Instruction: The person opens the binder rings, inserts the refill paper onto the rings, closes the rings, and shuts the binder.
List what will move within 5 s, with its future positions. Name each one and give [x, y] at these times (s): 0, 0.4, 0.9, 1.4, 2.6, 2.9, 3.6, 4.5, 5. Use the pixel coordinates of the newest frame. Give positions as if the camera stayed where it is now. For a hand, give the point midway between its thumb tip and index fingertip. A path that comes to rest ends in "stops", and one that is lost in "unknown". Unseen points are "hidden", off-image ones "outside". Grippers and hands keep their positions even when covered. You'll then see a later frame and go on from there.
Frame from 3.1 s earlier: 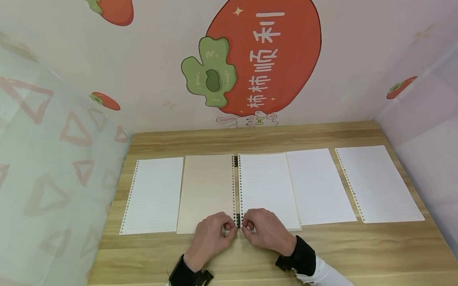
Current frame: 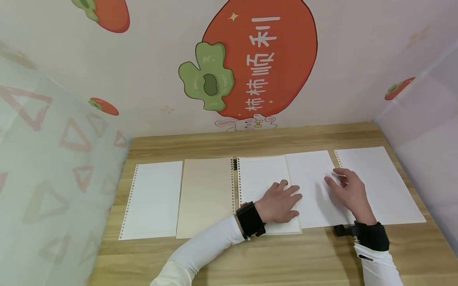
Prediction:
white lined refill sheet: [318, 188] [318, 188] [318, 187] [320, 187] [334, 186] [333, 186] [324, 189] [304, 187] [290, 187]
left hand: [297, 206] [296, 206] [296, 205] [296, 206] [295, 177] [295, 175] [293, 178] [273, 179] [259, 177]
right hand: [329, 175] [333, 174] [340, 170] [337, 176] [357, 182] [354, 184] [346, 185] [328, 182] [312, 181]

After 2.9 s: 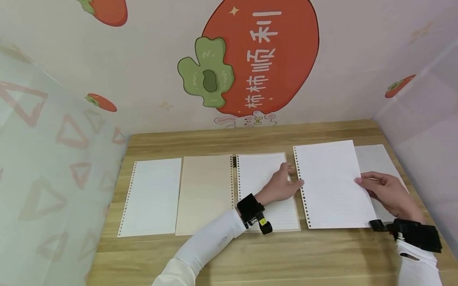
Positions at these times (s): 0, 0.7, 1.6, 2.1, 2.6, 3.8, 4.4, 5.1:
white lined refill sheet: [332, 184] [324, 186] [304, 185] [290, 184] [279, 184] [269, 186] stops
left hand: [295, 172] [292, 176] [272, 177] [258, 174] [248, 174] [235, 175] [239, 170] [241, 172]
right hand: [353, 181] [345, 183] [327, 180] [311, 179] [299, 178] [288, 180] stops

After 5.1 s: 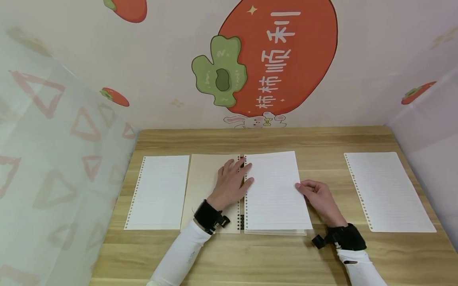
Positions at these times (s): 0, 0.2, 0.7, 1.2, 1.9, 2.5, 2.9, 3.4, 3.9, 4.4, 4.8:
left hand: [248, 172] [248, 172] [248, 173] [248, 174] [245, 195] [242, 227] [245, 238] [246, 241] unknown

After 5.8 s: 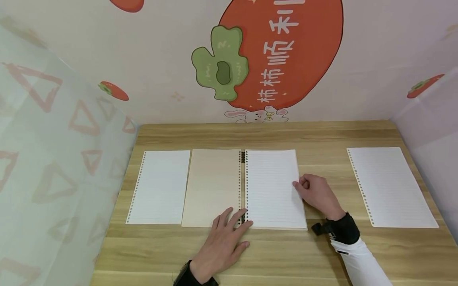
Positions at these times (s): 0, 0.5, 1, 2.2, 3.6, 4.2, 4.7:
left hand: [248, 235] [247, 235] [248, 234] [252, 224] [324, 198] [333, 208] [341, 204]
right hand: [295, 187] [295, 188] [296, 187] [311, 185] [365, 177] [395, 181] [401, 182]

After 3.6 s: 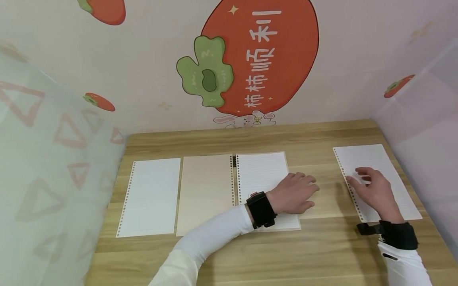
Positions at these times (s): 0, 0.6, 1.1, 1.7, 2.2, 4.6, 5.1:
white lined refill sheet: [376, 182] [376, 182] [372, 181] [371, 183] [372, 183] [348, 190] [336, 188]
left hand: [314, 198] [323, 207] [330, 203] [345, 205] [348, 206] [315, 175] [302, 174]
right hand: [351, 174] [379, 177] [385, 178] [386, 176] [389, 176] [367, 189] [356, 187]

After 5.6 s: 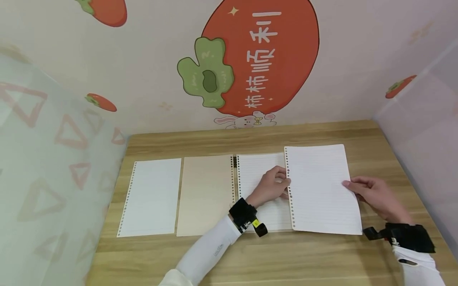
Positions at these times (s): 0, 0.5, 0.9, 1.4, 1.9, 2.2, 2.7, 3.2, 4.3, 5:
white lined refill sheet: [321, 188] [307, 186] [294, 186] [282, 186] [275, 188] [271, 187] [269, 188] stops
left hand: [287, 177] [272, 174] [260, 174] [247, 176] [237, 177] [234, 174] [241, 175] [243, 175] [242, 175] [237, 195]
right hand: [342, 186] [326, 183] [313, 181] [302, 179] [293, 180] [289, 182] stops

